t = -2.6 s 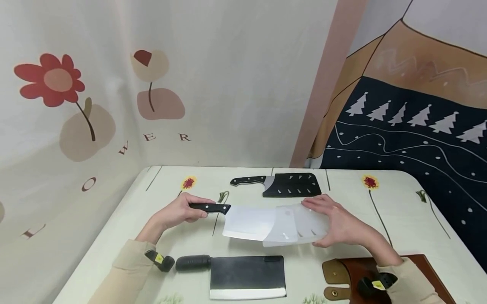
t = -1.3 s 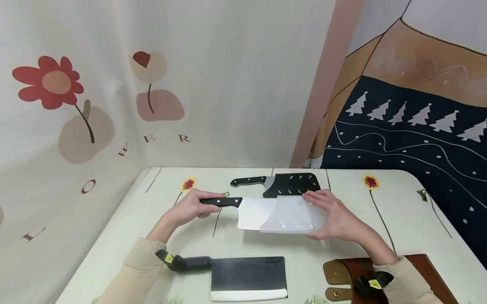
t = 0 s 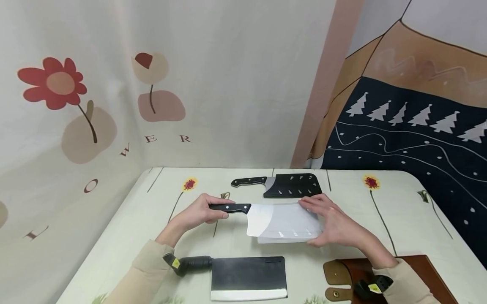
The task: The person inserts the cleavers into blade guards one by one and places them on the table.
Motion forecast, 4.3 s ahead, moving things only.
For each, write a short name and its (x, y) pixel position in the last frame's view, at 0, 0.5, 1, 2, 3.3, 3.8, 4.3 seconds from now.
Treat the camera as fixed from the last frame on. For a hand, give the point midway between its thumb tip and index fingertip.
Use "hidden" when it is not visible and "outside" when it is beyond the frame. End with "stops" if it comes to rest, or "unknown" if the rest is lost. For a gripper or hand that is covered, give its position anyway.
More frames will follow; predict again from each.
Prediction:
silver cleaver with black riveted handle: (266, 217) (273, 217) (275, 219) (279, 218) stops
translucent white blade guard: (292, 223) (291, 221) (295, 222) (297, 221) (297, 219) stops
left hand: (224, 212) (234, 212) (237, 215) (230, 213) (222, 210) (201, 219) (188, 249)
right hand: (296, 223) (294, 221) (296, 222) (299, 222) (300, 222) (324, 232) (360, 268)

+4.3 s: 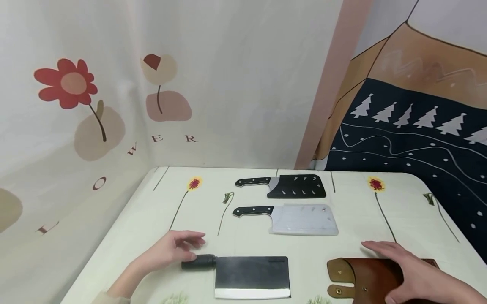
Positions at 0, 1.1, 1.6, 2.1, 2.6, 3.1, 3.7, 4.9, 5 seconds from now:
dark-bladed cleaver with round black handle: (241, 275) (241, 275) (238, 274) (238, 272) (237, 271) (239, 245) (242, 243) (253, 249) (255, 250)
brown leather sheath: (378, 281) (379, 282) (375, 279) (363, 275) (355, 269) (339, 250) (332, 246) (321, 251) (321, 253)
left hand: (193, 247) (194, 263) (192, 263) (195, 260) (198, 256) (197, 239) (202, 235) (211, 238) (214, 238)
right hand: (364, 269) (369, 283) (364, 278) (354, 276) (344, 269) (328, 251) (320, 246) (309, 254) (308, 255)

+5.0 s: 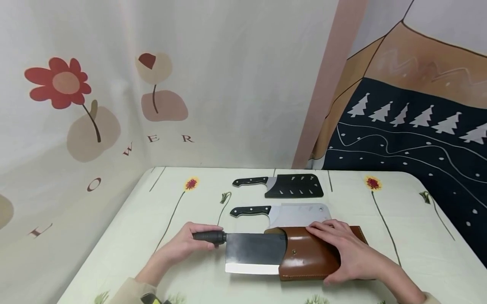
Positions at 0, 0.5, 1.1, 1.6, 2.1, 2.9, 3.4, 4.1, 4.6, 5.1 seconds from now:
dark-bladed cleaver with round black handle: (252, 251) (259, 254) (265, 256) (268, 256) (266, 257) (265, 256) (263, 253) (264, 250) stops
brown leather sheath: (317, 254) (314, 259) (311, 261) (309, 261) (305, 265) (301, 272) (299, 270) stops
left hand: (211, 239) (218, 241) (226, 242) (233, 243) (238, 247) (244, 251) (248, 250) (249, 248) (240, 250) (242, 250)
right hand: (305, 255) (302, 259) (298, 262) (295, 261) (291, 266) (288, 272) (285, 271) stops

